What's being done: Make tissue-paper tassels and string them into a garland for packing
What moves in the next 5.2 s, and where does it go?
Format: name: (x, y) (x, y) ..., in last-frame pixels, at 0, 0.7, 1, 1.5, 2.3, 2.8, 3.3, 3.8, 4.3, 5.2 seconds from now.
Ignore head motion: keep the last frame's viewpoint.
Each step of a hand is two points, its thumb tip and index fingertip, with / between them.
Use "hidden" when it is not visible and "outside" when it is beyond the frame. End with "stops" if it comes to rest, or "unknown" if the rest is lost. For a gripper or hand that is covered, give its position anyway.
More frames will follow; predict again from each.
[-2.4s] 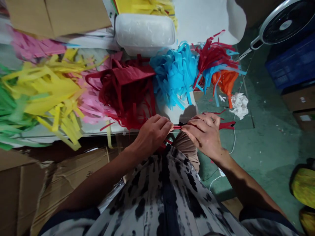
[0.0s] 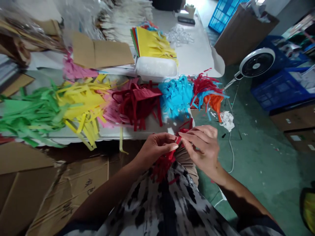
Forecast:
red tissue-paper tassel: (170, 154) (163, 130) (146, 123) (148, 135) (142, 131) (151, 133) (161, 144) (161, 142) (174, 144) (199, 86)
left hand: (180, 146)/(177, 141) (157, 109)/(155, 111) (139, 99)/(139, 103) (155, 110)/(155, 113) (146, 112)/(147, 117) (154, 125)/(154, 130) (168, 133)/(166, 139) (169, 133)/(169, 134) (181, 139)/(177, 146) (114, 128)/(119, 128)
right hand: (183, 138)/(177, 136) (171, 127)/(163, 124) (180, 121)/(174, 114) (155, 88)/(154, 97) (154, 68)/(154, 68) (162, 115)/(160, 117) (173, 126)/(172, 129) (171, 129)/(170, 131) (192, 125)/(187, 128) (189, 104)/(184, 97)

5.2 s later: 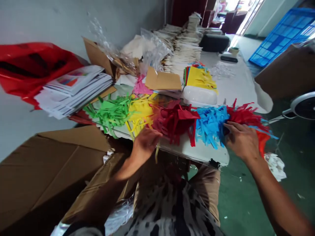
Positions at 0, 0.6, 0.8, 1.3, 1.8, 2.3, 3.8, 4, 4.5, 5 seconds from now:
pink fringed tissue-paper sheet: hidden hidden hidden (162, 118) (158, 117) (160, 122) (183, 134) (193, 148) (219, 190) (236, 186)
bunch of yellow fringed tissue sheets: (142, 111) (143, 112) (143, 111) (141, 110) (137, 108) (133, 109) stops
left hand: (160, 136)/(163, 137) (137, 117)/(145, 111) (131, 111)/(136, 105) (142, 117)/(143, 105) (133, 114)/(137, 102) (154, 119)/(157, 116) (162, 155)/(160, 129) (190, 159)/(183, 144) (215, 174)/(217, 163) unknown
right hand: (227, 133)/(222, 124) (156, 110)/(158, 109) (161, 111)/(161, 109) (156, 112)/(159, 107) (163, 108)/(161, 106) (182, 122)/(179, 114) (204, 150)/(196, 145) (209, 159)/(204, 159) (245, 188)/(224, 177) (264, 173)/(266, 180)

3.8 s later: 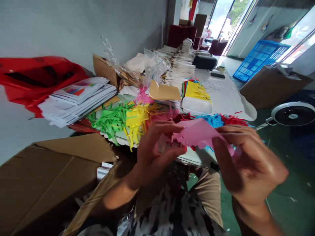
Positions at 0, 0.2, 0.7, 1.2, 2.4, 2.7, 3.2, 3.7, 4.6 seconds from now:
pink fringed tissue-paper sheet: (198, 134) (203, 145) (225, 182) (238, 182) (227, 162) (224, 163) (221, 163) (224, 162) (278, 128)
left hand: (184, 150)/(180, 130) (202, 155)/(196, 143) (221, 168)/(220, 161) unknown
right hand: (213, 146)/(210, 140) (216, 154)/(214, 152) (245, 178)/(227, 173) (257, 168)/(260, 175) (230, 186)/(229, 164) (233, 180)/(225, 171) (233, 179)/(229, 175) (232, 178)/(227, 174) (296, 142)/(296, 126)

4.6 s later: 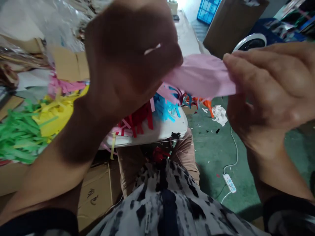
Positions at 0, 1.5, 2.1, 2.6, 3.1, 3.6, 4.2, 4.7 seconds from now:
pink fringed tissue-paper sheet: (202, 76) (173, 130) (172, 134) (171, 132) (169, 131) (168, 130) (169, 129) (172, 129)
left hand: (173, 58)/(167, 63) (159, 124)/(165, 118) (153, 147)/(160, 128) (160, 140)/(163, 141) (158, 131)/(155, 135) (156, 130)/(153, 134) (163, 135)/(171, 134) (163, 138)/(173, 136)
right hand: (226, 89)/(220, 63) (193, 143)/(183, 134) (191, 141)/(182, 134) (189, 139)/(184, 138) (181, 128)/(185, 132) (179, 126)/(187, 132) (186, 135)/(177, 128) (187, 143)/(178, 134)

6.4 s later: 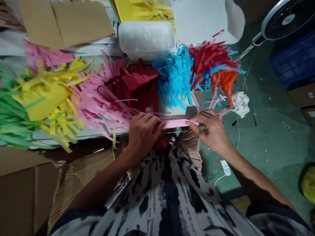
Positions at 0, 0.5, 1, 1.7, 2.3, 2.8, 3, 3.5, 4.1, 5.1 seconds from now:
pink fringed tissue-paper sheet: (175, 122) (175, 123) (174, 124) (180, 123) (176, 121) (177, 121) (177, 122) (183, 122) (177, 119) (174, 131)
left hand: (165, 123)/(160, 125) (163, 122)/(157, 125) (155, 130)/(163, 131) (175, 127)/(176, 127) (168, 122)/(164, 123) (166, 120)/(164, 119) (170, 127)/(174, 125) (177, 127)/(177, 126) (171, 119)/(168, 120) (169, 138)/(173, 133)
right hand: (189, 121)/(191, 124) (188, 121)/(191, 123) (196, 131)/(184, 126) (186, 128)/(183, 123) (188, 121)/(191, 121) (190, 118)/(188, 119) (191, 124)/(181, 123) (195, 126)/(187, 124) (186, 121)/(187, 121) (181, 135)/(175, 130)

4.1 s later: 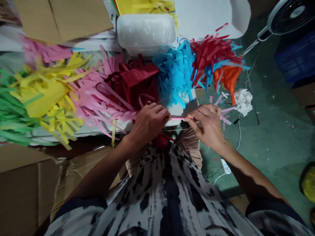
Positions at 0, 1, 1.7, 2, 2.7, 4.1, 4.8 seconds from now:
pink fringed tissue-paper sheet: (177, 117) (174, 129) (161, 167) (170, 148) (133, 133) (109, 143) (119, 156)
left hand: (171, 116)/(168, 118) (169, 136)/(173, 132) (178, 149)/(175, 149) (177, 130)/(170, 130) (131, 118)/(133, 119) (114, 138)/(120, 139) (132, 153)/(133, 155)
right hand: (187, 119)/(188, 119) (181, 133)/(175, 129) (181, 136)/(178, 139) (172, 120)/(174, 128) (135, 32)/(136, 40) (118, 132)/(120, 132) (135, 149)/(133, 151)

